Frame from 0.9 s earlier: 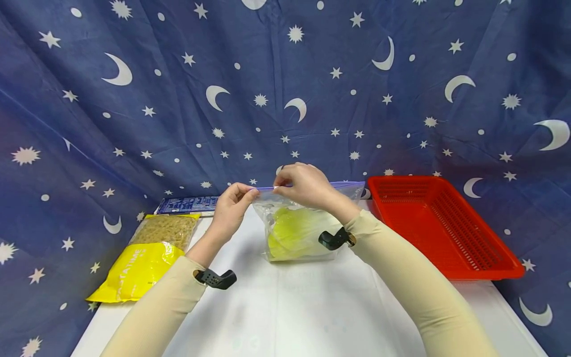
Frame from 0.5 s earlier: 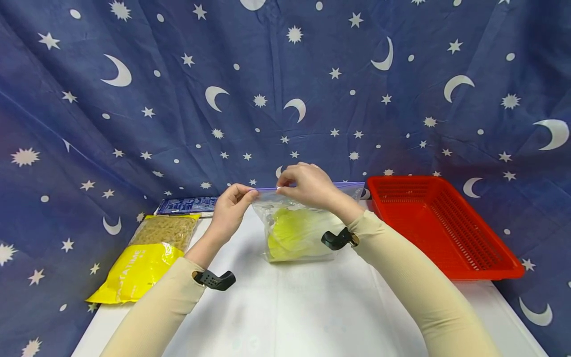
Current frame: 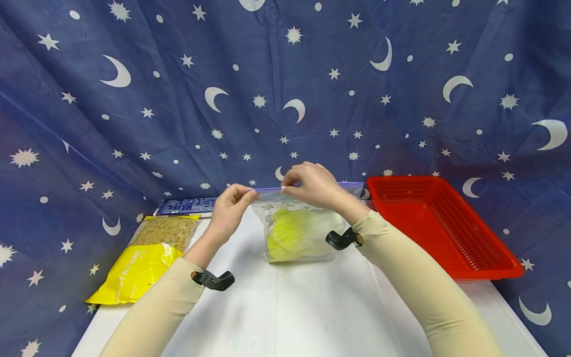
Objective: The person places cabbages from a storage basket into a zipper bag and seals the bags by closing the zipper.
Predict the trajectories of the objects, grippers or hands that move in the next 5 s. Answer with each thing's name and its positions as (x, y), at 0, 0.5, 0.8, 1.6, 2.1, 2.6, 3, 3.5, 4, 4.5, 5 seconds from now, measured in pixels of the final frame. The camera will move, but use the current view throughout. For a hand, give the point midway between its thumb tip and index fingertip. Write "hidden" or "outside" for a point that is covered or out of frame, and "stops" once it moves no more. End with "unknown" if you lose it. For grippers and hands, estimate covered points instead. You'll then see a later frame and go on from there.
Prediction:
right hand: (282, 191) (290, 190) (295, 190) (305, 189) (310, 189) (315, 189) (319, 189) (326, 188) (332, 188) (337, 188) (342, 188)

